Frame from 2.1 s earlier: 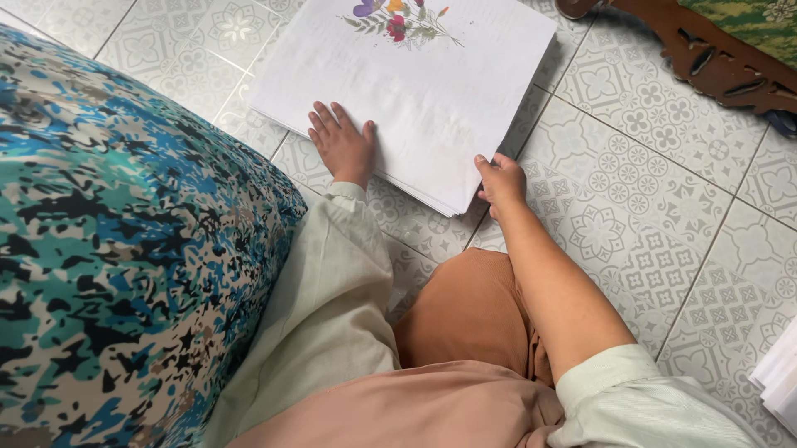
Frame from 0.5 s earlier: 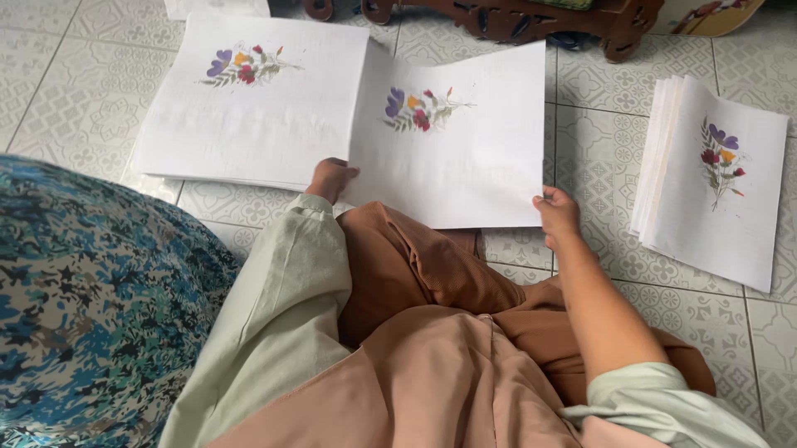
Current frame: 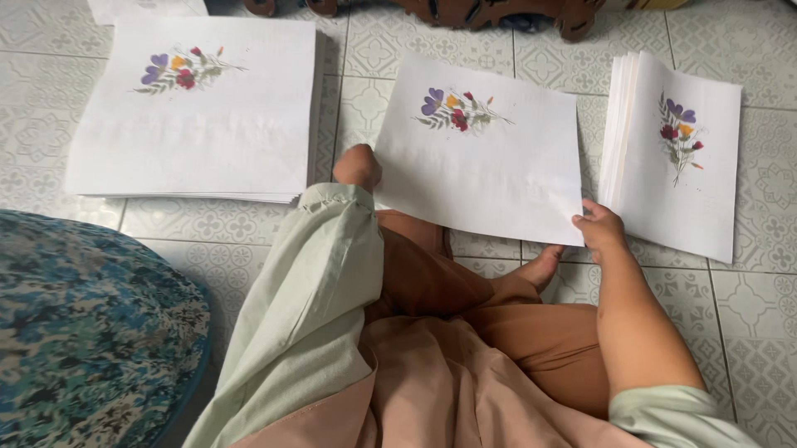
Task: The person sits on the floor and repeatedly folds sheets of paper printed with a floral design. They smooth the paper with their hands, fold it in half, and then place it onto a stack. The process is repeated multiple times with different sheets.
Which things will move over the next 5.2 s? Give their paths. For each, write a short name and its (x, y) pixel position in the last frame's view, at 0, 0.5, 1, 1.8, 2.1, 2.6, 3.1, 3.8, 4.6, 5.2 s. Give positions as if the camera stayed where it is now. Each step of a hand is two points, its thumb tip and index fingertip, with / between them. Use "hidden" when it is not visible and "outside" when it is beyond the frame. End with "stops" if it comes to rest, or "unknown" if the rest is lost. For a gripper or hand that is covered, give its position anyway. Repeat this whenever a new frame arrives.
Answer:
white paper sheet with floral print: (479, 152) (470, 146) (473, 150) (471, 147) (475, 142) (488, 146) (504, 148) (515, 111) (469, 140) (476, 137)
left hand: (373, 168)/(369, 163) (383, 170)/(370, 169) (379, 170)/(370, 165) (373, 169)/(366, 165) (370, 152)/(365, 153) (376, 136)/(375, 140) (393, 134)/(384, 136) (373, 95)/(369, 102) (399, 148)/(368, 132) (460, 260)/(431, 236)
right hand: (574, 217)/(589, 198) (541, 226)/(556, 209) (540, 222)/(554, 210) (557, 203)/(559, 202) (568, 203)/(570, 202) (588, 186)/(594, 180) (619, 173)/(617, 183) (644, 149)/(649, 161) (565, 199)/(570, 204) (558, 197)/(566, 212)

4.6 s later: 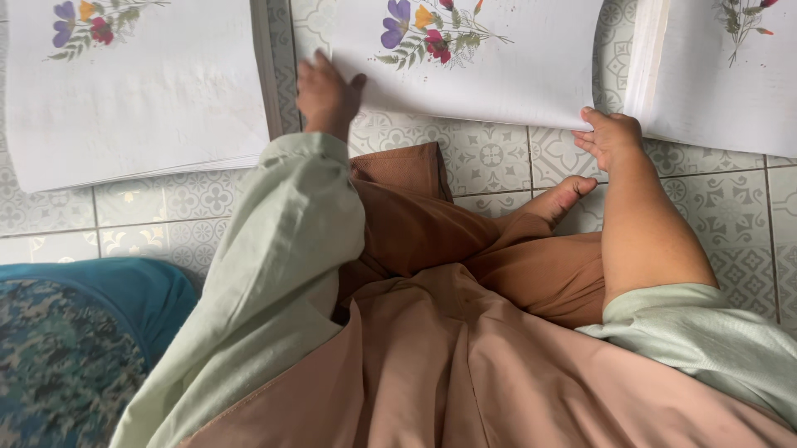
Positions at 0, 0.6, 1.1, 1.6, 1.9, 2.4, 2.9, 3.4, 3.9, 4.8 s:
white paper sheet with floral print: (455, 50) (465, 42) (471, 51) (467, 62) (465, 74) (464, 81) (467, 62) (469, 51) (467, 45) (458, 57)
left hand: (369, 76)/(328, 61) (457, 203)/(423, 178) (450, 138)/(445, 113) (458, 114)/(446, 72) (454, 115)/(443, 78) (455, 120)/(444, 83) (447, 100)/(427, 67) (446, 103)/(416, 71) (452, 110)/(413, 69) (453, 110)/(413, 72)
right hand: (581, 108)/(588, 113) (573, 105)/(584, 121) (578, 114)/(584, 126) (584, 112)/(587, 130) (579, 118)/(586, 134) (573, 124)/(588, 136) (573, 108)/(576, 125) (573, 110)/(581, 124) (574, 110)/(579, 126) (563, 114)/(576, 130)

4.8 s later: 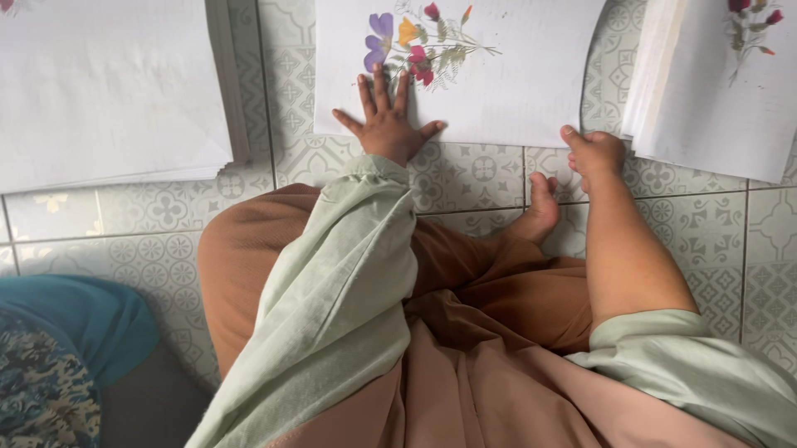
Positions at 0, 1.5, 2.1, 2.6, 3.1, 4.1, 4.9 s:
left hand: (448, 121)/(404, 71) (440, 177)/(399, 119) (392, 177)/(397, 125) (418, 136)/(409, 110) (427, 81)/(428, 46) outside outside
right hand: (562, 126)/(573, 144) (468, 144)/(507, 123) (437, 79)/(446, 55) (435, 56)/(446, 27) (437, 52)/(444, 20) outside outside

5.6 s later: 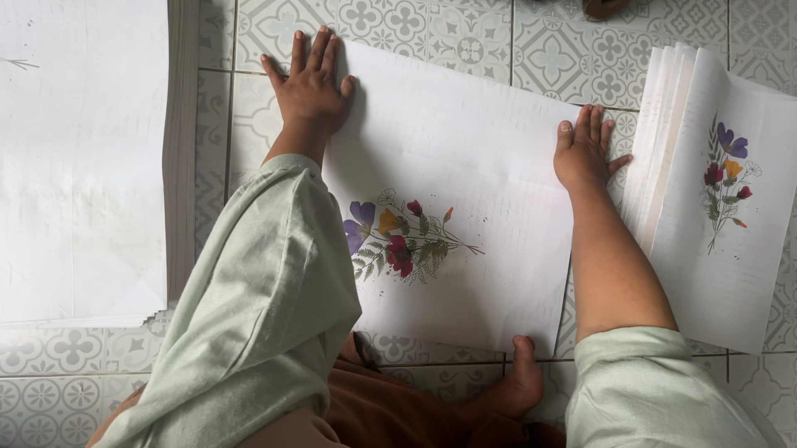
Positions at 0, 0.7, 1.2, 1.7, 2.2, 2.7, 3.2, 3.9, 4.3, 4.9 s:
white paper sheet with floral print: (451, 199) (447, 216) (461, 271) (434, 332) (434, 332) (447, 252) (460, 251) (468, 294) (514, 296) (490, 280)
left hand: (351, 76)/(333, 36) (300, 173)/(314, 144) (343, 268)/(311, 243) (336, 416)/(318, 384) (322, 404)/(313, 364) (313, 287)/(304, 272) (297, 254)/(285, 244) (272, 240)/(267, 226) (322, 318)/(298, 225) (311, 238)/(282, 204)
right hand: (567, 122)/(589, 107) (594, 204)/(591, 202) (545, 308)/(575, 283) outside (457, 428)/(472, 404) (539, 314)/(559, 311) (586, 303)/(597, 302) (639, 320)/(644, 319) (680, 330)/(684, 325) (626, 348)/(631, 319)

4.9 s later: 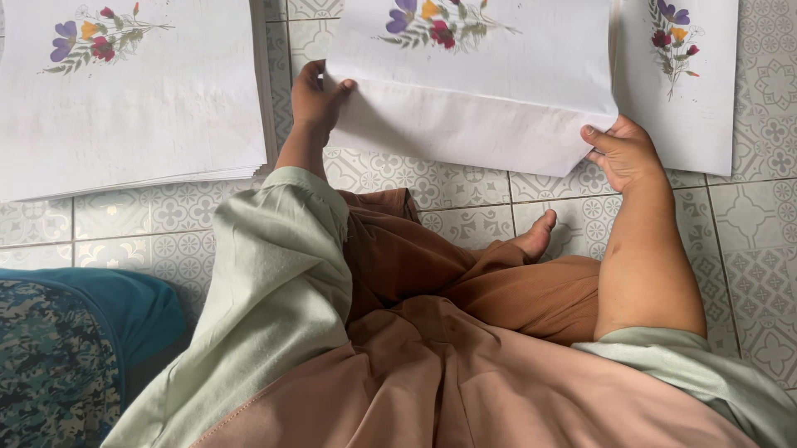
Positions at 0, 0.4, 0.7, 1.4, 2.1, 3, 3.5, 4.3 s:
white paper sheet with floral print: (471, 72) (471, 85) (472, 85) (473, 82) (459, 112) (474, 106) (469, 94) (468, 94)
left hand: (352, 81)/(330, 66) (353, 124)/(333, 90) (350, 115)/(339, 107) (366, 77)/(333, 87) (355, 134)/(341, 135) (347, 103)/(340, 84) (390, 103)/(349, 112) (378, 98)/(362, 99)
right hand: (585, 128)/(587, 112) (574, 134)/(587, 136) (574, 135)/(583, 141) (574, 118)/(577, 123) (551, 151)/(552, 159) (527, 166)/(540, 167) (506, 169)/(520, 172) (474, 179)/(496, 183)

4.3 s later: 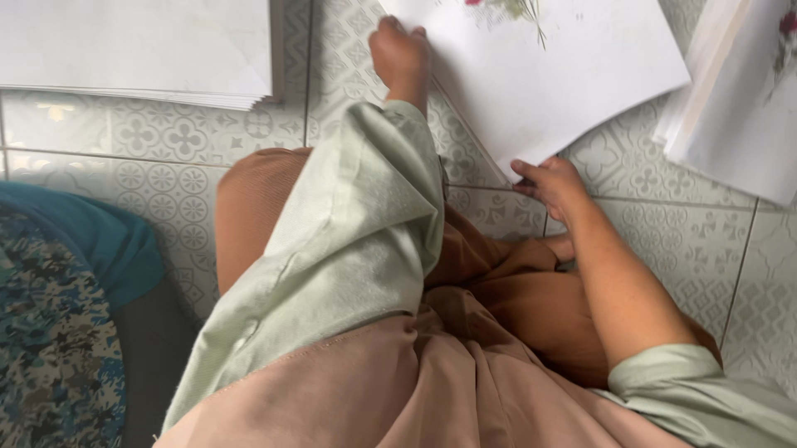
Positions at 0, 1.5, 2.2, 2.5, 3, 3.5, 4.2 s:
left hand: (418, 28)/(395, 23) (399, 45)/(402, 29) (415, 30)/(402, 25) (419, 29)/(404, 28) (414, 33)/(416, 24) (440, 36)/(444, 30) (448, 28)/(445, 14)
right hand: (514, 162)/(538, 172) (499, 169)/(515, 179) (493, 170)/(530, 187) (498, 164)/(530, 193) (469, 158)/(469, 122) (450, 167)/(456, 127) (452, 168)/(455, 123)

